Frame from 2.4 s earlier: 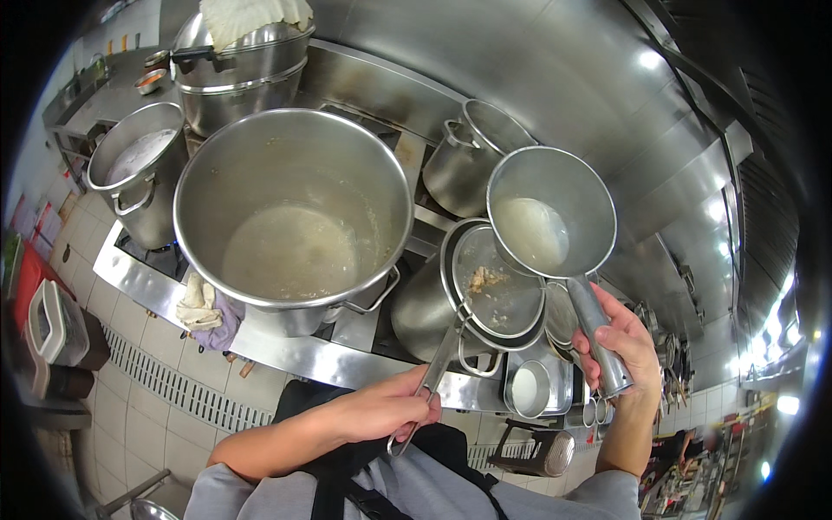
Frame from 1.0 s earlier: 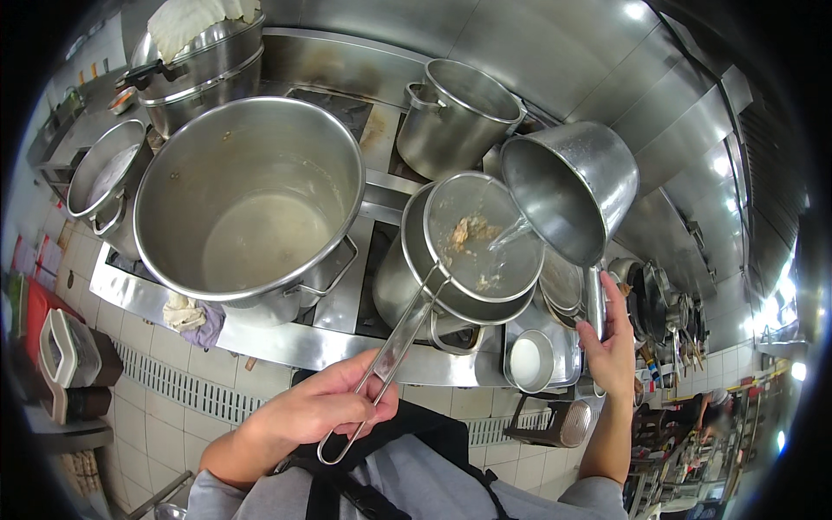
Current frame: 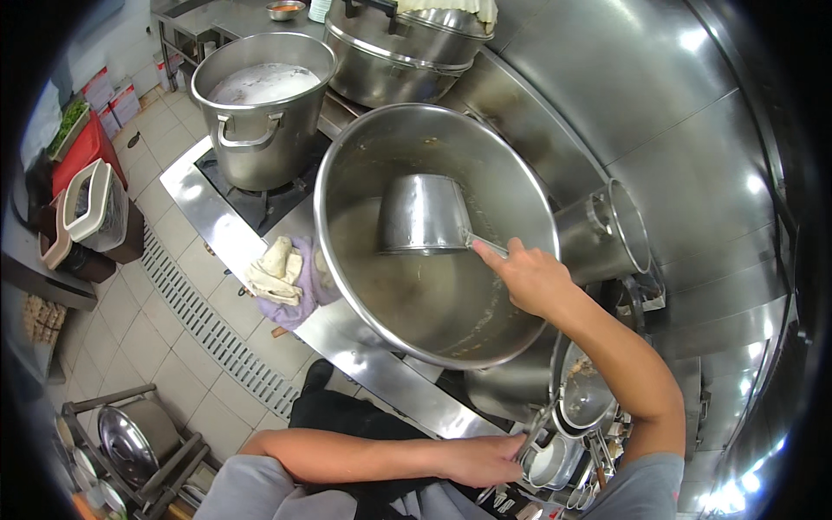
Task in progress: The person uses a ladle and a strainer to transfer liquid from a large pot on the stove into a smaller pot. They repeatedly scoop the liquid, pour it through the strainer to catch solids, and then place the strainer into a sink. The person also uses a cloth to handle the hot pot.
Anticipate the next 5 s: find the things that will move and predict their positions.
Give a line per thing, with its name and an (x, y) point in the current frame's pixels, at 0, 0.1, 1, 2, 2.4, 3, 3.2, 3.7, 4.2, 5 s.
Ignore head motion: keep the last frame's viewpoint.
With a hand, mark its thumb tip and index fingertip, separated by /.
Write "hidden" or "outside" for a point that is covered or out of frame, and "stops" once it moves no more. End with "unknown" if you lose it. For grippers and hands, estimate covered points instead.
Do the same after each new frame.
large steel ladle: (425, 216) (427, 222) (394, 206) (661, 348) (652, 363) (646, 360) (658, 349) (494, 190) (417, 229) (390, 222)
long-handled mesh strainer: (588, 387) (584, 386) (574, 402) (618, 390) (615, 393) (616, 393) (611, 393) (590, 383) (575, 393) (567, 411)
left hand: (522, 473)/(528, 457) (518, 469)/(528, 452) (519, 460)/(527, 457) (498, 486)/(522, 467) (499, 493)/(531, 460) (505, 494)/(530, 467) (506, 491)/(523, 478) (518, 478)/(524, 465) (517, 474)/(527, 459) (529, 470)/(531, 465)
right hand: (516, 277)/(485, 247) (505, 279)/(471, 243) (462, 272)/(443, 252) (644, 447)/(657, 407) (636, 441)/(652, 412) (616, 446)/(641, 419) (621, 442)/(647, 416) (558, 303)/(553, 248) (482, 293)/(460, 255) (472, 293)/(447, 265)

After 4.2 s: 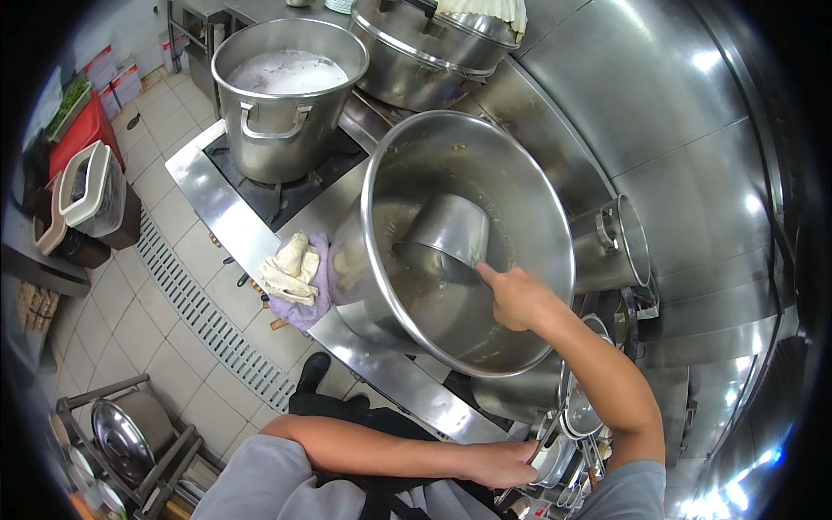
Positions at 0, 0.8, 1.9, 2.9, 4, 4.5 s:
large steel ladle: (445, 238) (432, 234) (660, 370) (637, 376) (521, 222) (447, 243)
long-handled mesh strainer: (582, 403) (576, 420) (613, 402) (620, 404) (593, 397) (576, 399)
left hand: (528, 476)/(535, 463) (539, 473)/(540, 468) (518, 493)/(541, 473) (532, 491)/(548, 477) (537, 480)/(540, 469) (538, 481)/(532, 465)
right hand: (504, 305)/(485, 266) (509, 311)/(481, 280) (648, 449)/(654, 418) (616, 457)/(634, 429) (581, 323)/(572, 284) (484, 300)/(482, 267)

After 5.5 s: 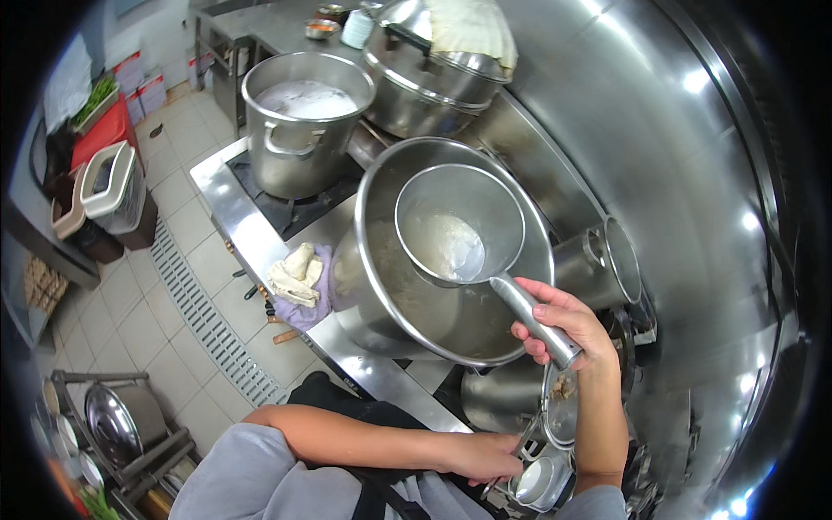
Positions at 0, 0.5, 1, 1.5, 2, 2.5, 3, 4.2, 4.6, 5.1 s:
large steel ladle: (460, 226) (627, 309) (640, 381) (636, 386) (640, 380) (636, 284) (419, 239) (503, 215) (640, 314) (641, 386)
long-handled mesh strainer: (563, 403) (589, 397) (609, 401) (614, 399) (615, 395) (581, 389) (570, 392) (564, 408) (592, 398) (605, 405)
left hand: (522, 471)/(514, 470) (493, 477)/(513, 466) (505, 483)/(533, 460) (514, 481)/(545, 453) (512, 483)/(543, 454) (509, 475)/(515, 467) (519, 468)/(516, 457) (522, 471)/(514, 465) (502, 475)/(516, 462) (501, 477)/(516, 466)
right hand: (540, 309)/(517, 282) (645, 419)/(639, 380) (630, 459)/(640, 434) (621, 463)/(637, 437) (609, 474)/(635, 446) (612, 424)/(643, 369) (498, 271)/(465, 252) (567, 316)/(540, 280) (644, 429)/(640, 382) (621, 470)/(637, 438)

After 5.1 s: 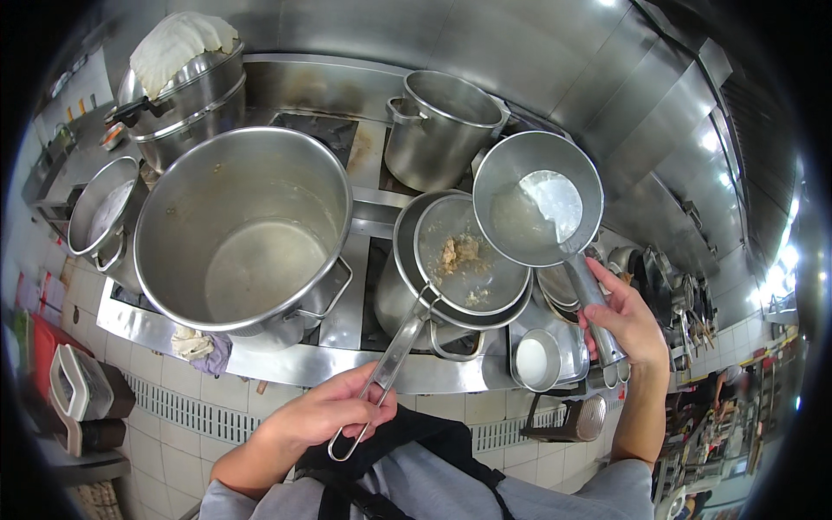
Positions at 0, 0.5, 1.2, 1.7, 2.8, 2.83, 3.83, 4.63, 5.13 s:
large steel ladle: (538, 200) (538, 215) (540, 224) (553, 238) (547, 462) (539, 466) outside (486, 496) (462, 506)
small cream cloth: (191, 343) (191, 343) (191, 343) (191, 343) (191, 343) (191, 343) (194, 320) (123, 204) (241, 153)
left hand: (380, 416)/(400, 392) (375, 418)/(408, 373) (377, 410)/(401, 369) (359, 378)/(390, 351) outside outside (188, 338)/(180, 325) (108, 185)/(123, 175) (240, 149)/(246, 127)
right hand: (588, 313)/(589, 260) (587, 318)/(590, 271) (578, 344)/(589, 294) (547, 361)/(572, 317) outside/(516, 497) outside/(511, 500) outside outside/(459, 516) outside

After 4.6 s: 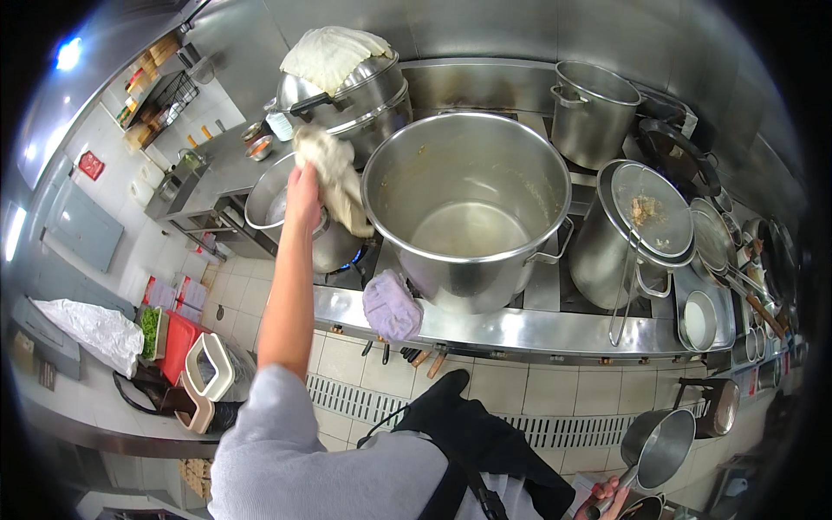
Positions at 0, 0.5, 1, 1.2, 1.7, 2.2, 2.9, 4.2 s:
large steel ladle: (659, 450) (636, 464) (613, 454) (611, 451) (619, 450) (622, 465) (667, 464) (485, 189)
large wide steel stockpot: (467, 201) (465, 199) (481, 184) (481, 183) (478, 174) (476, 171) (468, 170) (468, 170)
small cream cloth: (333, 175) (442, 137) (469, 111) (466, 109) (471, 98) (469, 88) (490, 336) (484, 321)
left hand: (313, 160)/(325, 153) (438, 135)/(437, 117) (454, 109)/(460, 94) (452, 106)/(462, 91) (456, 94)/(466, 81) (451, 78)/(467, 71) (480, 315)/(500, 297) (383, 425)/(387, 426)
right hand: (626, 487)/(630, 476) (590, 498)/(601, 490) (565, 481)/(574, 479) (563, 479)/(573, 478) (569, 481)/(580, 477) (577, 494)/(588, 490) (631, 508)/(640, 493) (520, 203)/(515, 187)

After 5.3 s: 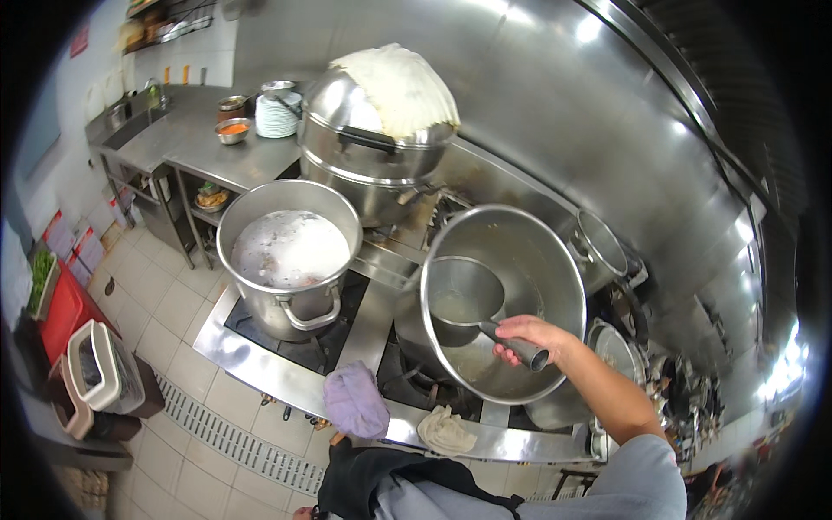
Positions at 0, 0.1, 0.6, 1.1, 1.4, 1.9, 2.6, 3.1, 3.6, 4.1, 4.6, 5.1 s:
large steel ladle: (463, 299) (469, 298) (556, 284) (642, 318) (663, 348) (674, 363) (664, 359) (663, 356) (659, 358) stops
long-handled mesh strainer: (615, 354) (615, 354) (615, 354) (615, 354) (615, 354) (615, 354) (611, 367) stops
left hand: (311, 501)/(312, 502) (304, 500)/(305, 500) (299, 488)/(301, 490) (307, 485)/(308, 485) (346, 477)/(349, 476) (574, 449)/(573, 444) (599, 458)/(602, 449) stops
right hand: (498, 332)/(499, 339) (506, 333)/(505, 339) (582, 333)/(574, 340) (667, 364)/(656, 368) (672, 387)/(667, 391) (673, 400)/(670, 398) (663, 407)/(659, 398) (662, 408)/(660, 389) (659, 410)/(658, 392) (654, 413)/(658, 392) (650, 417)/(656, 396) (650, 419)/(661, 395)

